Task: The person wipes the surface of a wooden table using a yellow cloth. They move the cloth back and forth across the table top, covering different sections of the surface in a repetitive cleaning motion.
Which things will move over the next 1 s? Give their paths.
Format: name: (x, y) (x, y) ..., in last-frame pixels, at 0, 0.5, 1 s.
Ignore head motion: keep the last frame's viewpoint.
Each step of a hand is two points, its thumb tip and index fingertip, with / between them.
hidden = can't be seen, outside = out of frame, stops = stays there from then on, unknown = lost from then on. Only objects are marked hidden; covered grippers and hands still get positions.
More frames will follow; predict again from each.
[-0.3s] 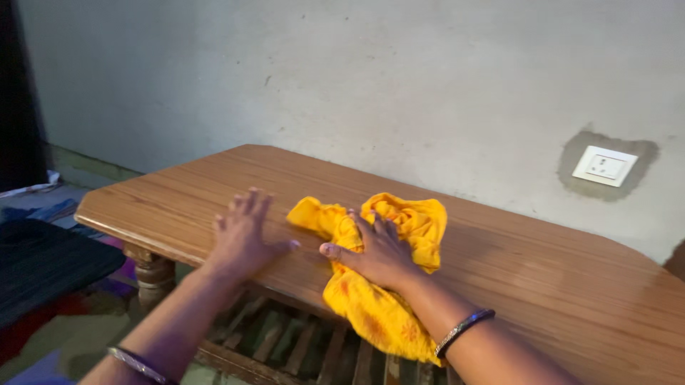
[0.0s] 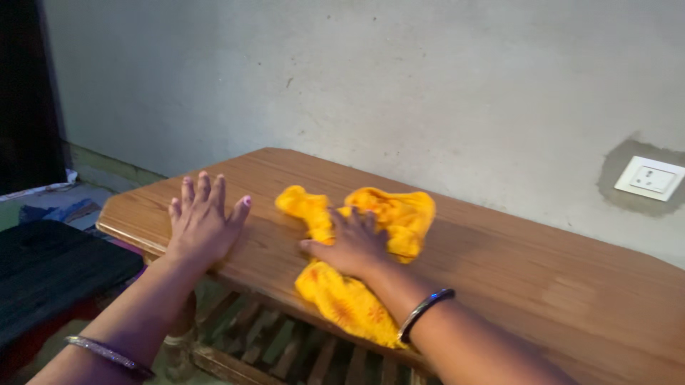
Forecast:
yellow cloth: (359, 255) (238, 203) (367, 212)
left hand: (249, 200)/(217, 173) (212, 173)/(181, 158) (227, 198)/(212, 195)
right hand: (300, 246)/(331, 206) (205, 227)/(212, 174) (330, 207)/(349, 186)

